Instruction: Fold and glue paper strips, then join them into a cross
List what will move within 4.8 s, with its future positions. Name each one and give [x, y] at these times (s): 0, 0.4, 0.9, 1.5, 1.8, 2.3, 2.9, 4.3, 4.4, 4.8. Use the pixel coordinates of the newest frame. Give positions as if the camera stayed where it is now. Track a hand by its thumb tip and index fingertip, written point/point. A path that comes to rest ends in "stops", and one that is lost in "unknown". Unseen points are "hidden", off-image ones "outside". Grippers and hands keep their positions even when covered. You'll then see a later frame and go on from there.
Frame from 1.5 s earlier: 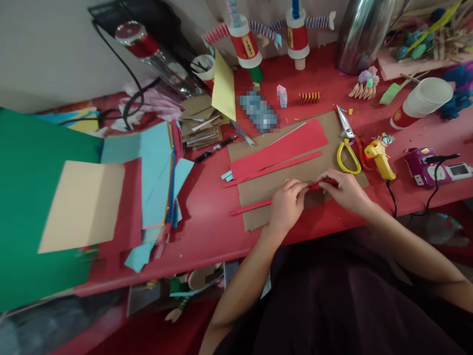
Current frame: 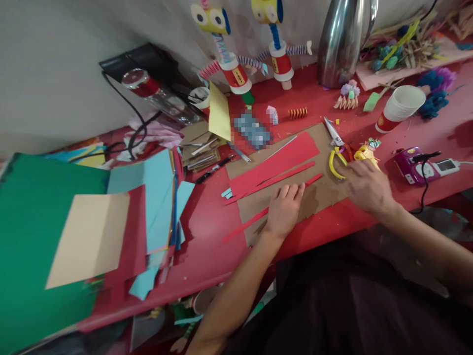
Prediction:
narrow folded red paper strip: [274, 207] [282, 202] [280, 205] [281, 203] [281, 203] [280, 204] [281, 203] [282, 199] [282, 199] [278, 203]
yellow hot glue gun: [367, 155] [367, 155] [360, 171] [329, 185] [337, 180] [333, 185] [361, 154] [349, 155] stops
left hand: [296, 197]/[305, 185] [293, 189]/[307, 181] [300, 186]/[303, 188] [298, 185]/[303, 187] [298, 186]/[303, 184] [298, 186]/[303, 185] [299, 187]/[308, 182] [298, 190]/[309, 182] stops
right hand: [346, 178]/[339, 174] [366, 170]/[368, 157] [352, 182]/[351, 181] [327, 196]/[335, 201] [334, 190]/[340, 195] [329, 194]/[338, 201] [365, 160]/[372, 150] [326, 179]/[315, 170] [328, 179]/[313, 169] [323, 184]/[309, 180]

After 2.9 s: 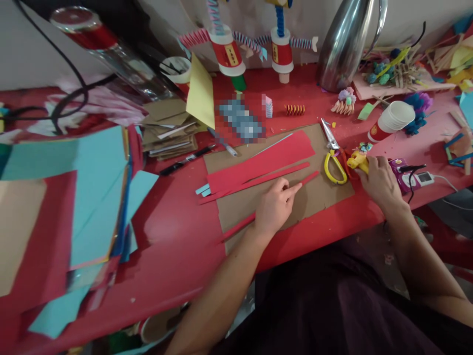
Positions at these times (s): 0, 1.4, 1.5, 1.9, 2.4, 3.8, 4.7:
yellow hot glue gun: [359, 161] [361, 160] [361, 160] [361, 160] [361, 160] [302, 208] [289, 217]
left hand: [293, 190]/[302, 184] [291, 193]/[302, 184] [292, 192]/[302, 184] [289, 194]/[296, 188] [257, 211]/[265, 202] [258, 210]/[266, 200] [255, 209]/[261, 208]
right hand: [359, 167]/[364, 158] [322, 182]/[310, 172] [323, 183]/[308, 171] [318, 187]/[303, 183] [342, 175]/[339, 163] [303, 214]/[309, 215] [292, 223]/[298, 218]

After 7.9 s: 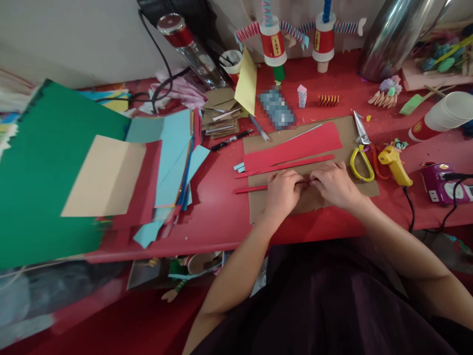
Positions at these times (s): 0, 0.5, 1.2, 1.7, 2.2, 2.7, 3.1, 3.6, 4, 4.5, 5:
narrow folded red paper strip: [290, 183] [279, 194] [297, 182] [297, 181] [295, 182] [296, 178] stops
yellow hot glue gun: [393, 162] [393, 162] [393, 162] [393, 162] [395, 157] [324, 206] [289, 210] [278, 210] [282, 207] [311, 194] [283, 207]
left hand: [301, 183]/[305, 186] [289, 191]/[293, 197] [270, 192]/[274, 183] [258, 197]/[263, 190] [257, 196]/[263, 191] [254, 200]/[262, 194] [250, 201]/[255, 199] stops
right hand: [315, 180]/[311, 186] [315, 183]/[311, 191] [333, 164]/[328, 166] [391, 171]/[398, 157] [390, 168]/[400, 155] [321, 212]/[321, 213] [287, 217]/[289, 215] [276, 216]/[282, 219] [280, 213]/[287, 217] [305, 201]/[316, 209] [279, 214]/[286, 212]

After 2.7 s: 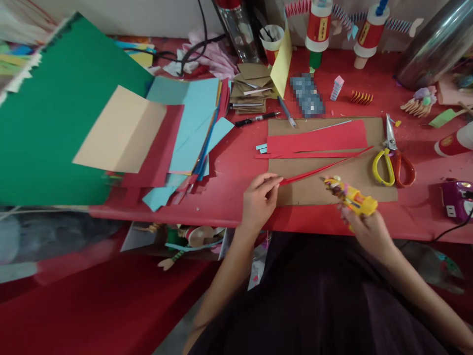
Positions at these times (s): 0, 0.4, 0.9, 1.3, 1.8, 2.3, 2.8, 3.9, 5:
yellow hot glue gun: [355, 199] [315, 198] [305, 196] [310, 194] [341, 186] [309, 194] [314, 192] [332, 190] [434, 171]
left hand: [276, 183]/[284, 179] [271, 184]/[276, 183] [271, 185]/[276, 184] [271, 185]/[275, 184] [271, 185]/[275, 185] [270, 186]/[275, 185] [269, 187]/[275, 185] [271, 185]/[275, 185] [268, 188]/[278, 181]
right hand: [345, 206]/[342, 208] [309, 205]/[308, 205] [298, 202]/[301, 207] [303, 200]/[306, 206] [331, 192]/[335, 203] [301, 201]/[304, 201] [304, 200]/[307, 203] [323, 195]/[324, 199] [409, 180]/[416, 184]

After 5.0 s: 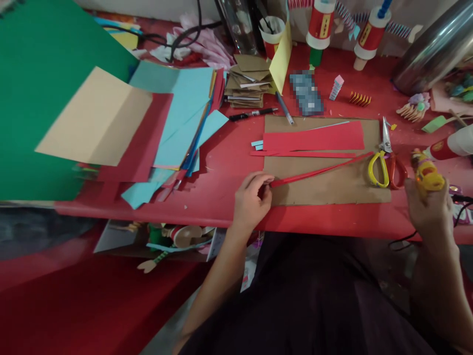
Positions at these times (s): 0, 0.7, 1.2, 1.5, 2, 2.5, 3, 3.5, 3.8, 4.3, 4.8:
narrow folded red paper strip: [319, 172] [330, 170] [324, 172] [325, 171] [318, 180] [310, 182] [307, 183] [307, 183] [307, 183] [307, 182] [312, 187]
yellow hot glue gun: [427, 175] [414, 181] stops
left hand: [263, 187]/[273, 180] [317, 193]/[316, 173] [293, 196]/[293, 178] [288, 185]/[290, 181] [290, 182]/[296, 181] [281, 184]/[290, 185] [320, 203]/[316, 181] [286, 199]/[283, 179] [276, 197]/[277, 178] [301, 184]/[311, 185] [286, 182]/[291, 187]
right hand: [403, 183]/[409, 187] [334, 185]/[326, 172] [324, 185]/[314, 175] [323, 185]/[313, 176] [310, 177]/[307, 183] [329, 184]/[320, 185] [327, 196]/[316, 185] [319, 198]/[316, 183] [319, 199]/[314, 183] [321, 184]/[314, 186] [327, 185]/[323, 191]

